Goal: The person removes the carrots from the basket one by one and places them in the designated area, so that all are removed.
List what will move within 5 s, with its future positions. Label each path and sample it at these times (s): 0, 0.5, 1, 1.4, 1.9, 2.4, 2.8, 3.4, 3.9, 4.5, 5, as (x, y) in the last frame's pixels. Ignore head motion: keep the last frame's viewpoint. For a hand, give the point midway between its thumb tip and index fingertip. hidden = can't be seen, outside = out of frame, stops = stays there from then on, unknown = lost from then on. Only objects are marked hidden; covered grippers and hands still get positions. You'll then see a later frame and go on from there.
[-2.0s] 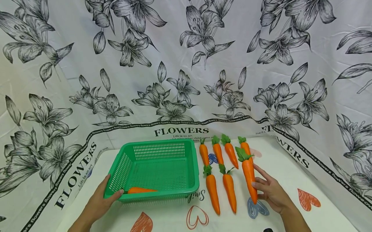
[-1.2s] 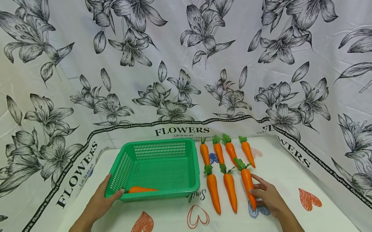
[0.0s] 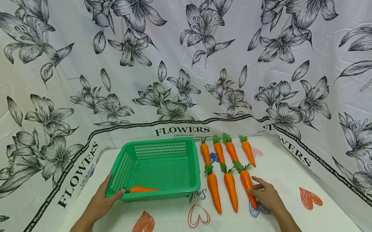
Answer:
right hand: (247, 185) (250, 177) (251, 170) (252, 163) (246, 153) (233, 146) (222, 142) (206, 139) (190, 140) (169, 148) (160, 153)

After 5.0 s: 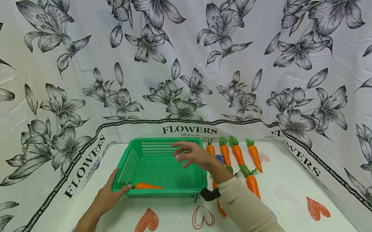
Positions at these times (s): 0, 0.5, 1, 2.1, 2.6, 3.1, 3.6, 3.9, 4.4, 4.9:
orange toy carrot with green leaves: (146, 186) (146, 186) (146, 186) (146, 186) (146, 186) (148, 187) (148, 186) (148, 181) (151, 173) (151, 169)
right hand: (169, 152) (159, 156) (153, 160) (144, 176) (142, 183) (144, 188) (145, 188) (146, 181) (148, 172) (149, 169)

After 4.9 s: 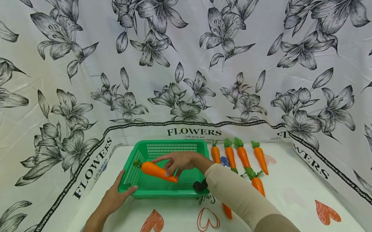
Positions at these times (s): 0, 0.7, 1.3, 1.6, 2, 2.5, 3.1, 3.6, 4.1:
orange toy carrot with green leaves: (156, 171) (158, 169) (160, 168) (162, 170) (166, 169) (178, 167) (193, 164) (203, 163) (211, 162)
right hand: (154, 171) (156, 168) (160, 169) (162, 169) (167, 168) (180, 165) (196, 163) (206, 162) (215, 163)

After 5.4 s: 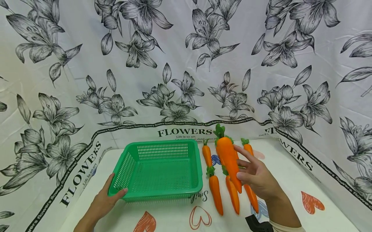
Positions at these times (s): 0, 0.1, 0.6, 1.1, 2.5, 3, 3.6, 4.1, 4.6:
orange toy carrot with green leaves: (228, 160) (232, 159) (244, 160) (260, 163) (269, 180) (267, 185) stops
right hand: (233, 160) (236, 159) (248, 160) (263, 163) (270, 181) (268, 188) (265, 190) stops

